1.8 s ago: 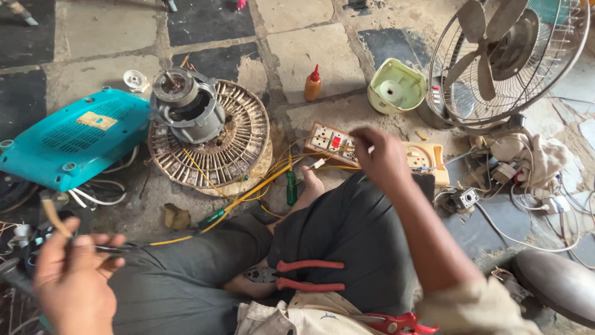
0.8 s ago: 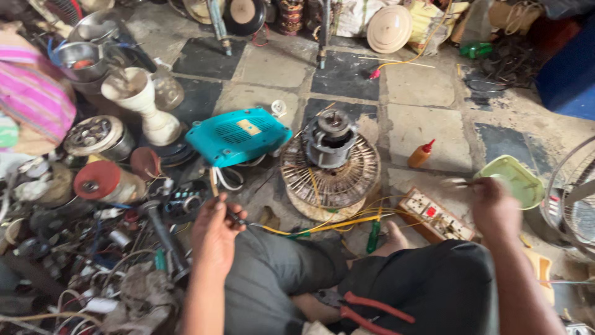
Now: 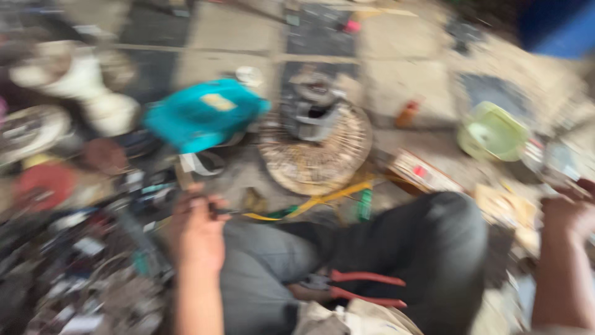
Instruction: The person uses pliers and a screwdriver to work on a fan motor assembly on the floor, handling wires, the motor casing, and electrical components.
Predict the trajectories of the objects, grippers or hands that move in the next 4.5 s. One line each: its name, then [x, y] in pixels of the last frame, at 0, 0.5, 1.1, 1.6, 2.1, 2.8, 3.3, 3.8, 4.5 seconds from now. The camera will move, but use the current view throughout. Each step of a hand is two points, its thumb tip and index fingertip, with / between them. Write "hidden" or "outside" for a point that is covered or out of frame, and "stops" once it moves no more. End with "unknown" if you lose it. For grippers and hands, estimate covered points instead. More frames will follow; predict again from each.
red-handled pliers: [346, 285] [346, 285] [346, 285] [331, 282] [387, 171] [355, 134] [360, 130] [356, 131] [354, 130]
black and yellow wire leads: [214, 210] [197, 201] [205, 202] [209, 194] [213, 194] [209, 192] [204, 196] [207, 192] [207, 187]
small plug with yellow wire: [556, 181] [512, 202] [483, 204] stops
left hand: [196, 202]/[195, 191] [188, 180]/[192, 176] [186, 191]/[188, 186] [203, 189]/[199, 183] [203, 188]/[201, 181] [205, 186]/[203, 180] [199, 187]/[190, 186] [210, 184]/[203, 186] [210, 184]/[202, 181]
right hand: [574, 182]/[567, 174] [512, 206]/[522, 200] [468, 184]/[479, 170] [373, 301]/[371, 290] [388, 211]/[382, 196] [359, 158]/[348, 141] [362, 152]/[353, 143] [357, 152]/[348, 143] [357, 159]/[348, 147]

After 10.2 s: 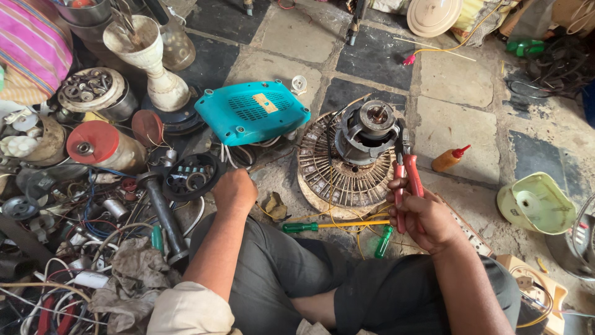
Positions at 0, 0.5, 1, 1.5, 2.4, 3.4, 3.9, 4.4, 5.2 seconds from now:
black and yellow wire leads: [251, 190] [251, 190] [251, 193] [252, 193] [253, 199] [253, 200] [251, 200] [256, 201] [255, 204]
left hand: [245, 183]/[245, 182] [247, 182]/[247, 180] [246, 183]/[248, 180] [246, 185]/[249, 181] [247, 185]/[250, 183] [248, 186]/[250, 183] [248, 186]/[249, 184] [257, 183]/[257, 177] [257, 185]/[258, 179]

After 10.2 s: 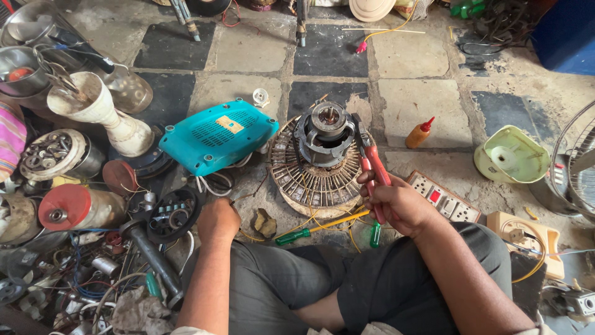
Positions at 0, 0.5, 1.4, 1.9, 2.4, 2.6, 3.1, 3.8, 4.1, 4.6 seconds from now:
red-handled pliers: [371, 162] [370, 162] [371, 161] [373, 164] [358, 278] [362, 328] [369, 317] stops
grey metal motor assembly: [325, 135] [325, 135] [325, 135] [325, 135] [325, 135] [325, 135] [325, 135] [325, 135] [325, 135] [309, 122]
black and yellow wire leads: [235, 224] [202, 212] [208, 206] [210, 205] [211, 209] [210, 203] [202, 195] [212, 203] [220, 207] [234, 214]
left hand: [229, 210]/[230, 204] [201, 207]/[195, 196] [210, 202]/[206, 191] [212, 201]/[208, 191] [210, 201]/[206, 192] [211, 200]/[206, 190] [206, 201]/[200, 189] [214, 202]/[208, 196] [227, 195]/[202, 181] [332, 148]/[280, 97]
right hand: [372, 197]/[361, 180] [371, 195]/[362, 180] [371, 195]/[361, 183] [374, 200]/[359, 175] [398, 322]/[378, 309] outside/[361, 324] [541, 215]/[556, 217] [504, 213]/[511, 224] [449, 187]/[450, 181] [311, 113]/[313, 98]

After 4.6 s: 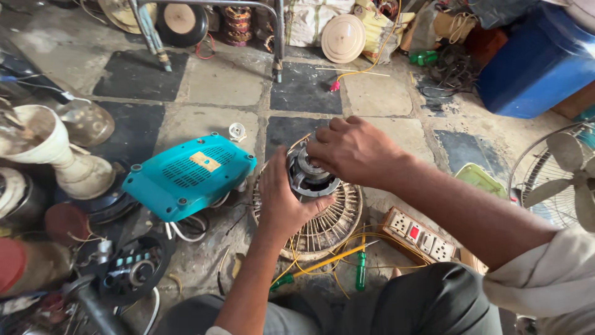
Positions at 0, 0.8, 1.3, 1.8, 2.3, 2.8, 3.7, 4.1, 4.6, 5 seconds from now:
left hand: [334, 200]/[283, 147] [333, 198]/[287, 152] [334, 198]/[288, 154] [334, 198]/[288, 152] [336, 199]/[289, 153] [334, 198]/[289, 153] [334, 199]/[294, 156] [333, 199]/[292, 156] [338, 204]/[293, 153] [325, 180]/[286, 153]
right hand: [317, 165]/[318, 150] [312, 164]/[328, 155] [312, 163]/[327, 157] [341, 164]/[321, 157] [314, 164]/[331, 156] [310, 164]/[328, 156] [310, 167]/[328, 156] [330, 163]/[324, 156] [336, 140]/[348, 154] [375, 232]/[379, 240]

